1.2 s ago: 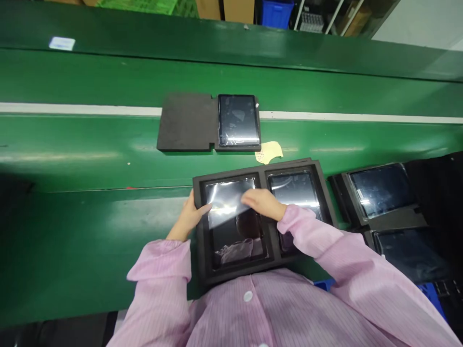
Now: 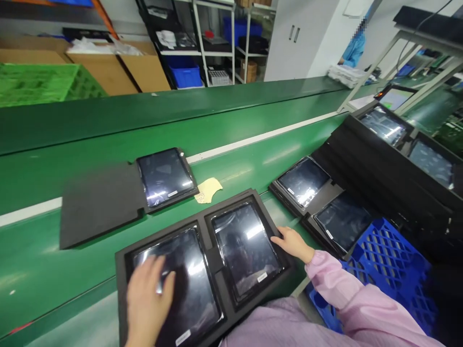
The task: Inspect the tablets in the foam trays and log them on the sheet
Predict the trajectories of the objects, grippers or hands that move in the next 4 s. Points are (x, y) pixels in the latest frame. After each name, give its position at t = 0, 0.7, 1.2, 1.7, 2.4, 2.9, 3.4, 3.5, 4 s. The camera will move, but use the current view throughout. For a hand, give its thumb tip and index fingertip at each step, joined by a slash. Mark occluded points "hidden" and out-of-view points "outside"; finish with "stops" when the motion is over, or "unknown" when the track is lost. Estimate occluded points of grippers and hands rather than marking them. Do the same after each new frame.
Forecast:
black two-slot foam tray: (213, 265) (228, 259) stops
dark grey tablet: (174, 287) (169, 281) (169, 281) (169, 281) (169, 281) (180, 290) (191, 299) (198, 300) (164, 322)
dark grey tablet: (246, 249) (242, 249) (242, 249) (242, 249) (252, 245) (179, 283) (189, 286) (198, 287) (178, 323)
clear protective film: (246, 249) (244, 255) (235, 254) (231, 220) (250, 241) (179, 284) (191, 283) (199, 283) (182, 313)
left hand: (177, 272)/(168, 258) (221, 261)/(212, 246) (217, 257)/(204, 237) unknown
right hand: (272, 233)/(271, 226) (250, 248)/(253, 251) (273, 261)/(262, 264) (251, 213)/(247, 215) (276, 262)/(271, 255) (248, 258)/(245, 252) (195, 260)/(205, 255) (195, 264)/(207, 257) (205, 320)/(206, 287)

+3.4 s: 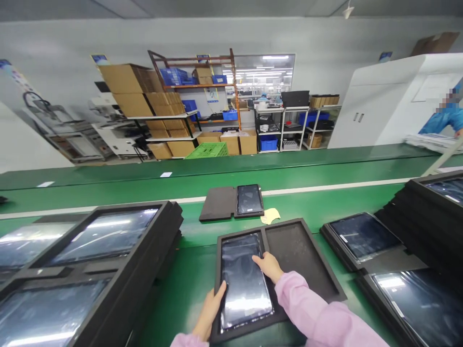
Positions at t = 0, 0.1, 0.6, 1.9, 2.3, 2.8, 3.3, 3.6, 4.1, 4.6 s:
dark grey tablet: (245, 286) (249, 291) (242, 269) (241, 264) (258, 280) (254, 280) stops
dark grey tablet: (244, 280) (249, 284) (244, 281) (242, 275) (254, 287) stops
left hand: (229, 283)/(232, 288) (232, 288)/(235, 293) (228, 274)/(229, 270) (229, 262)/(232, 270) (241, 243)/(236, 236) (237, 238)/(235, 234) (237, 238)/(234, 234) (239, 240)/(235, 233) (240, 241)/(236, 232) (242, 245)/(236, 232)
right hand: (255, 257)/(260, 259) (255, 258)/(261, 261) (267, 271)/(267, 261) (263, 278)/(263, 272) (251, 267)/(250, 259) (240, 239)/(237, 232) (241, 239)/(238, 232) (241, 242)/(238, 233) (242, 246)/(238, 233) (244, 249)/(238, 232)

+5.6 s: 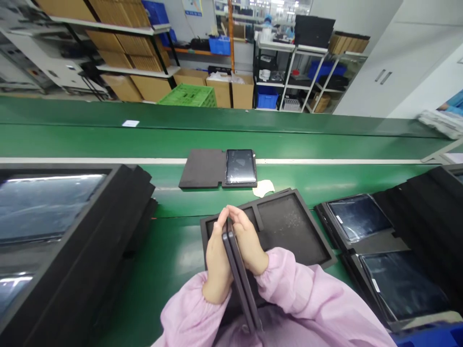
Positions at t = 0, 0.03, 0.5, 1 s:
dark grey tablet: (245, 275) (244, 272) (241, 259) (242, 237)
dark grey tablet: (239, 278) (239, 275) (235, 261) (236, 240)
left hand: (218, 224)/(226, 211) (218, 221)/(226, 210) (220, 208)/(229, 202) (231, 245)/(217, 221)
right hand: (233, 228)/(226, 208) (233, 227)/(226, 207) (231, 213)/(227, 199) (252, 244)/(250, 225)

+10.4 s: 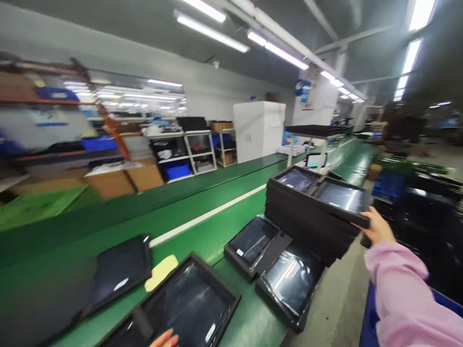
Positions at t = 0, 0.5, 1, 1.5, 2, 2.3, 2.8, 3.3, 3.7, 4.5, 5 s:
dark grey tablet: hidden (197, 306) (190, 314) (190, 314) (190, 314) (190, 314) (190, 314) (189, 333) stops
clear protective film: hidden (197, 306) (190, 314) (190, 314) (190, 314) (190, 314) (190, 314) (188, 333) (185, 335) outside (187, 323)

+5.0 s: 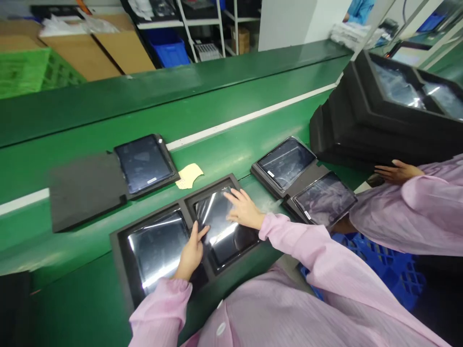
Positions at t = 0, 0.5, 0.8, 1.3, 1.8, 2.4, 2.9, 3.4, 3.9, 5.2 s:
dark grey tablet: (159, 253) (159, 253) (159, 253) (159, 253) (156, 279) (72, 338) outside (150, 281) (121, 305) (109, 308)
dark grey tablet: (226, 226) (226, 226) (232, 223) (171, 257) (164, 264) (111, 322) (108, 342) (153, 279) (135, 299) (127, 302)
clear protective film: (223, 220) (225, 227) (232, 224) (167, 260) (159, 269) hidden hidden (142, 284) hidden hidden
left hand: (202, 241)/(194, 221) (202, 236)/(203, 231) (216, 219)/(212, 222) (140, 267)/(137, 261) (132, 279)/(133, 268) outside/(71, 335) outside (120, 256)/(141, 249) (105, 252)/(110, 237) (100, 261)/(102, 239)
right hand: (228, 216)/(230, 217) (246, 214)/(242, 218) (251, 222)/(249, 214) (185, 249)/(192, 246) (169, 255)/(178, 255) (95, 342)/(127, 298) outside/(128, 307) (137, 290)/(155, 278) (115, 257)/(114, 241) (106, 262)/(109, 237)

